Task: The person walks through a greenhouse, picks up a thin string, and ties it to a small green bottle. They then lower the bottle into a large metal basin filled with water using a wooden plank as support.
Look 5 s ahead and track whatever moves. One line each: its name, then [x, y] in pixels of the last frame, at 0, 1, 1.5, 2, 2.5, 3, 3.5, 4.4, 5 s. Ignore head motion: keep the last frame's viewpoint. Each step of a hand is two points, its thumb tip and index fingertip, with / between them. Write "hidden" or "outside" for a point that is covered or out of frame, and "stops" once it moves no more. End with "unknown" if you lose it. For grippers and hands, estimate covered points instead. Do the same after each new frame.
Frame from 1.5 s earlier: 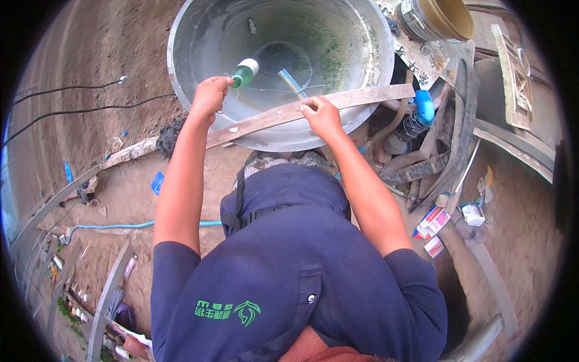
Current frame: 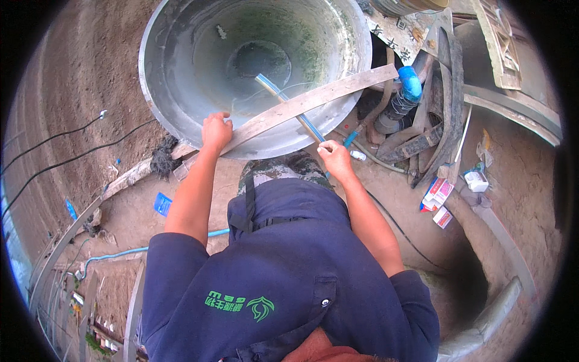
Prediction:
thin pale string: [256, 94] [280, 80] stops
left hand: [228, 121]/[227, 115] [232, 196]/[232, 195] [236, 196]/[236, 194] [224, 226]/[225, 224] [223, 220]/[224, 218] [233, 220]/[233, 218] [243, 224]/[241, 222] [229, 240]/[229, 238] [218, 250]/[219, 247]
right hand: [320, 149]/[322, 146] [329, 143]/[331, 144] [337, 152]/[338, 153] [316, 188]/[317, 188] [314, 189]/[315, 189] [325, 190]/[326, 190] [328, 185]/[329, 185] [287, 202]/[290, 200] [256, 208]/[260, 203]

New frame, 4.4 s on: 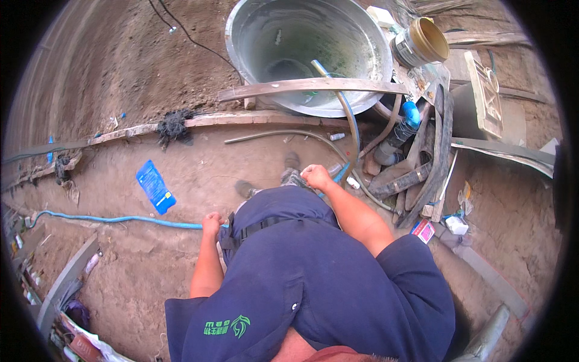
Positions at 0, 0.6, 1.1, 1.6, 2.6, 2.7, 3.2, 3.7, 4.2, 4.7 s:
left hand: [219, 212]/[219, 211] [202, 220]/[203, 218] [200, 235]/[202, 234] [169, 221]/[172, 220] [139, 183]/[141, 181] [142, 181]/[144, 179] [176, 174]/[177, 173] [215, 147]/[216, 146] [275, 118]/[277, 114] [291, 102]/[296, 89]
right hand: [303, 173]/[304, 175] [272, 169]/[276, 168] [232, 157]/[237, 154] [183, 134]/[188, 133] [220, 194]/[223, 194] [221, 193]/[224, 193] [257, 207]/[260, 208] [269, 220]/[268, 221] [290, 209]/[288, 210] [306, 194]/[305, 195]

